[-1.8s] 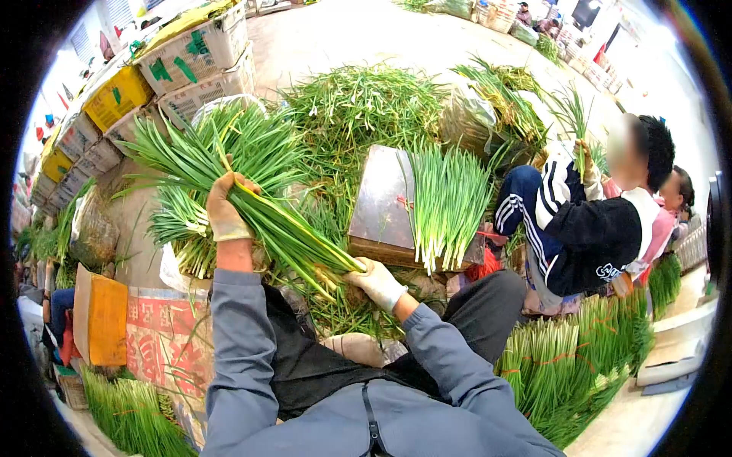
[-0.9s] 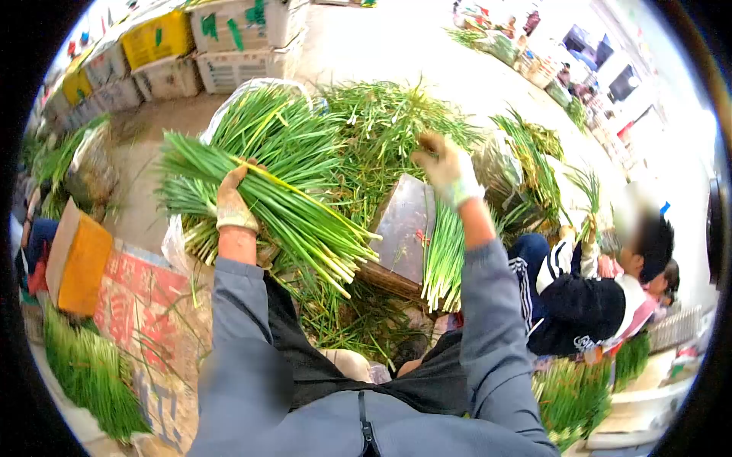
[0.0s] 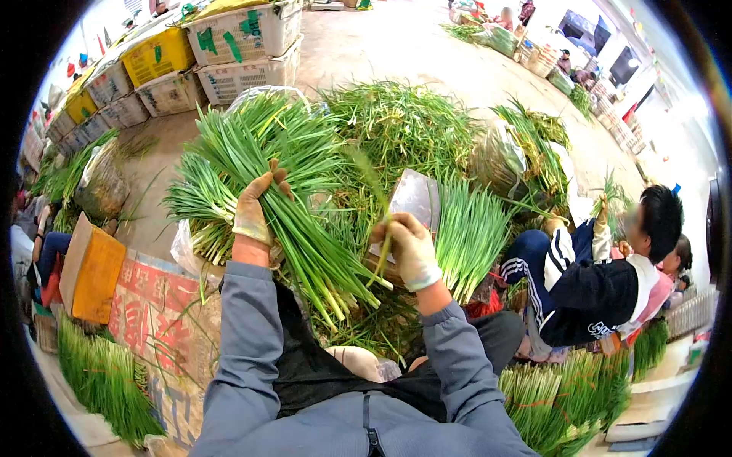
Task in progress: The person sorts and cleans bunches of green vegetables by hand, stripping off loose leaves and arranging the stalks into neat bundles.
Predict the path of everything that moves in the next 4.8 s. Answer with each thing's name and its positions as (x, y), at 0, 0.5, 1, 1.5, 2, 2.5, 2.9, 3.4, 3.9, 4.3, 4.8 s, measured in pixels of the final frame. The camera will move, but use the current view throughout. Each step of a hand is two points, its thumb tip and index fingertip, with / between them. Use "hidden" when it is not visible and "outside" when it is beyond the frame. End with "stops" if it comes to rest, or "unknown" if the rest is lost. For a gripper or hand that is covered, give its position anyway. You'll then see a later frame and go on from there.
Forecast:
large bunch of green stalks: (281, 217) (248, 224) (274, 218) (242, 230) (263, 240) (279, 246) (279, 243) (304, 240) (310, 239) (300, 215) (289, 206)
left hand: (264, 173)/(274, 169) (207, 176)/(221, 161) (249, 186)/(273, 162) (202, 203)/(215, 165) (222, 204)/(245, 161) (243, 199)/(265, 163) (239, 205)/(260, 166) (276, 197)/(299, 163) (287, 192)/(312, 162) (276, 175)/(281, 156) (262, 173)/(265, 173)
right hand: (390, 224)/(386, 219) (395, 335)/(397, 332) (309, 235)/(313, 217) (394, 334)/(393, 331) (326, 287)/(324, 267) (350, 312)/(346, 302) (384, 327)/(386, 320) (352, 285)/(345, 283) (363, 257)/(355, 254) (333, 316)/(336, 292) (336, 302)/(349, 286)

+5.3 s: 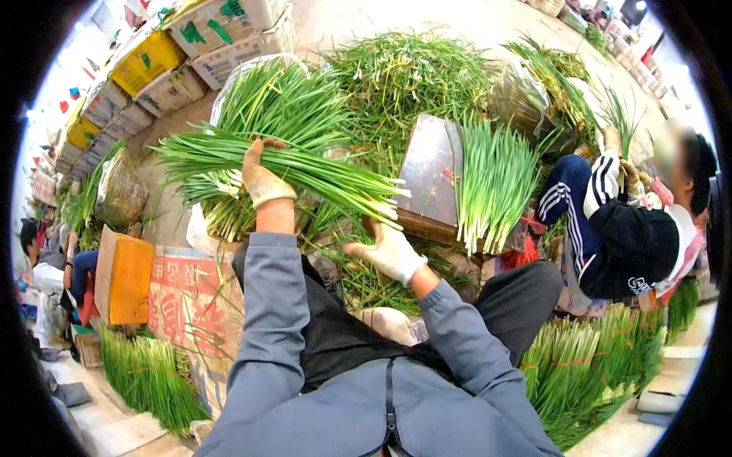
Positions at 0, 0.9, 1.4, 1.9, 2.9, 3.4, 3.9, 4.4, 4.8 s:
large bunch of green stalks: (292, 167) (313, 172) (318, 174) (287, 164) (281, 168) (295, 166) (286, 170) (291, 167) (283, 171)
left hand: (256, 140)/(262, 141) (278, 137)/(278, 132) (283, 139)/(284, 136) (231, 146)/(241, 143) (230, 149)/(240, 144) (242, 148)/(254, 143) (224, 157)/(239, 148) (231, 156)/(241, 148) (223, 155)/(232, 147)
right hand: (347, 249)/(363, 212) (379, 207)/(384, 196) (393, 204)/(390, 201) (421, 279)/(425, 272) (388, 307)/(384, 299) (357, 194)/(350, 193) (387, 206)/(392, 197) (380, 214)/(379, 215) (398, 227)/(396, 219)

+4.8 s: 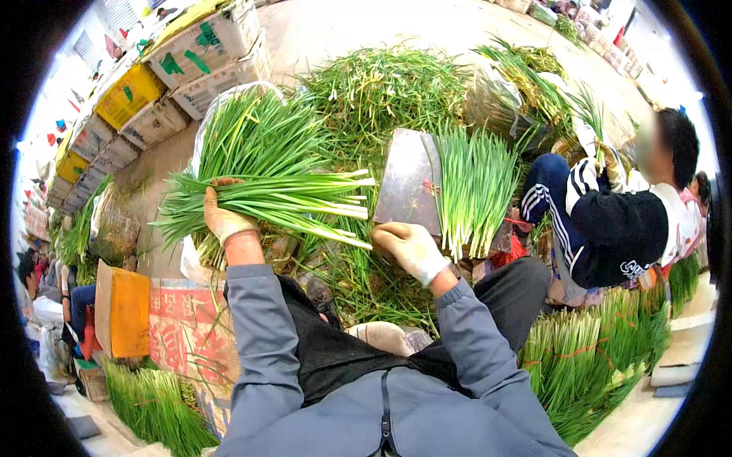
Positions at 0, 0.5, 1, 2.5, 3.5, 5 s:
large bunch of green stalks: (265, 199) (261, 198) (285, 206) (416, 210) stops
left hand: (207, 189)/(215, 180) (219, 181)/(232, 175) (233, 176)/(238, 165) (407, 260)/(413, 258) (404, 264)/(414, 262) (419, 259)/(424, 259)
right hand: (377, 243)/(376, 235) (338, 236)/(337, 235) (374, 232)/(395, 185) (419, 258)/(415, 253) (426, 264)/(433, 254) (437, 294)/(435, 289)

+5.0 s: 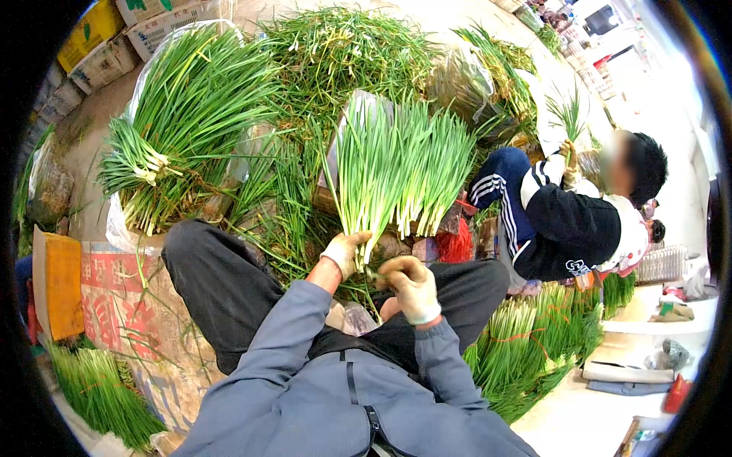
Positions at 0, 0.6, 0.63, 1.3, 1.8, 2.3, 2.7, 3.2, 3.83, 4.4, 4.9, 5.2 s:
left hand: (367, 232)/(371, 233) (347, 222)/(364, 223) (346, 222)/(363, 223) (350, 224)/(366, 225) (355, 229)/(366, 228) (356, 226)/(369, 229) (342, 211)/(368, 212) (351, 226)/(362, 226) (362, 229)/(369, 228) (357, 227)/(366, 225) (350, 228)/(362, 228) (352, 221)/(364, 223)
right hand: (391, 276)/(388, 270) (359, 259)/(365, 245) (359, 258)/(366, 244) (361, 259)/(362, 252) (371, 274)/(372, 267) (347, 287)/(347, 288) (406, 424)/(396, 409) (363, 224)/(364, 214) (365, 239)/(367, 233) (368, 293)/(360, 287) (348, 215)/(361, 215) (363, 217)/(361, 219)

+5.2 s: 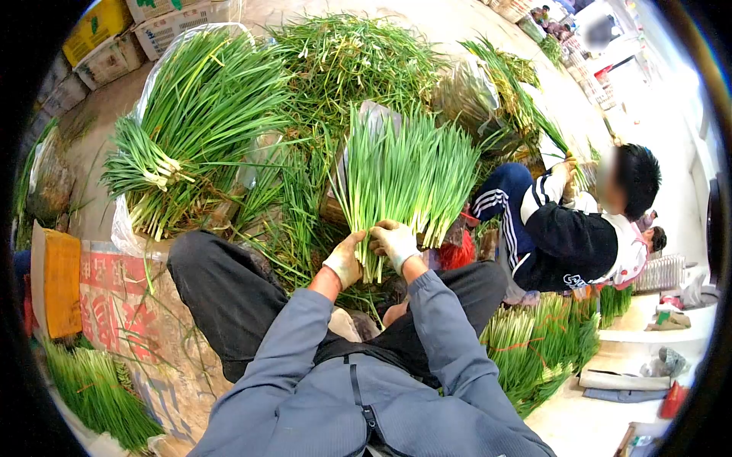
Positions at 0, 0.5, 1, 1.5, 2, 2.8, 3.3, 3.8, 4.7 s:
large bunch of green stalks: (375, 192) (375, 191) (375, 190) (370, 191) (373, 193) (448, 160) (421, 178) stops
small bunch of green stalks: (300, 200) (300, 200) (300, 200) (300, 200) (300, 200) (300, 200) (300, 200) (296, 191) (320, 172)
left hand: (362, 233)/(374, 235) (361, 228)/(373, 234) (357, 233)/(365, 237) (353, 232)/(365, 233) (356, 229)/(372, 232) (384, 246)/(369, 223) (291, 243)/(284, 240) (309, 232)/(297, 229) (283, 221)/(279, 225)
right hand: (372, 229)/(370, 231) (365, 249)/(368, 244) (356, 296)/(355, 290) (367, 249)/(373, 246) (384, 239)/(386, 240) (440, 195)/(464, 183) (418, 199)/(433, 184) (338, 253)/(344, 242) (330, 223)/(333, 223)

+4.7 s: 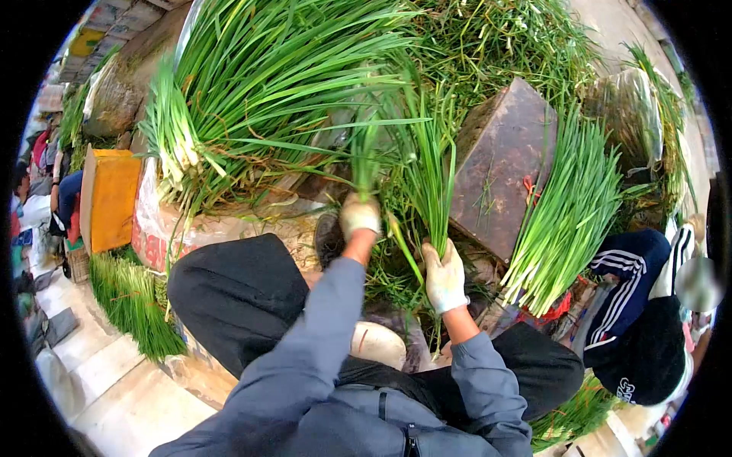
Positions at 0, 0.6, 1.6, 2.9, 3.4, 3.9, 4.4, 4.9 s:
small bunch of green stalks: (435, 183) (473, 185) (629, 247) (644, 291) (640, 271) (683, 272) (697, 305) (674, 292)
handful of leaf scraps: (395, 268) (395, 268) (395, 268) (409, 272) (437, 251) (418, 239) (411, 154) hidden
left hand: (370, 201)/(365, 202) (436, 282)/(431, 253) (339, 166)/(338, 163) (383, 281)/(407, 262) (414, 241)/(425, 230) (406, 249)/(410, 243) (394, 122)/(385, 113) (592, 74)/(554, 14)
right hand: (427, 248)/(431, 242) (475, 255)/(482, 244) (575, 315)/(577, 304) (589, 335)/(589, 326) (589, 324)/(588, 313) (624, 318)/(623, 309) (637, 337)/(639, 327) (624, 315)/(627, 304)

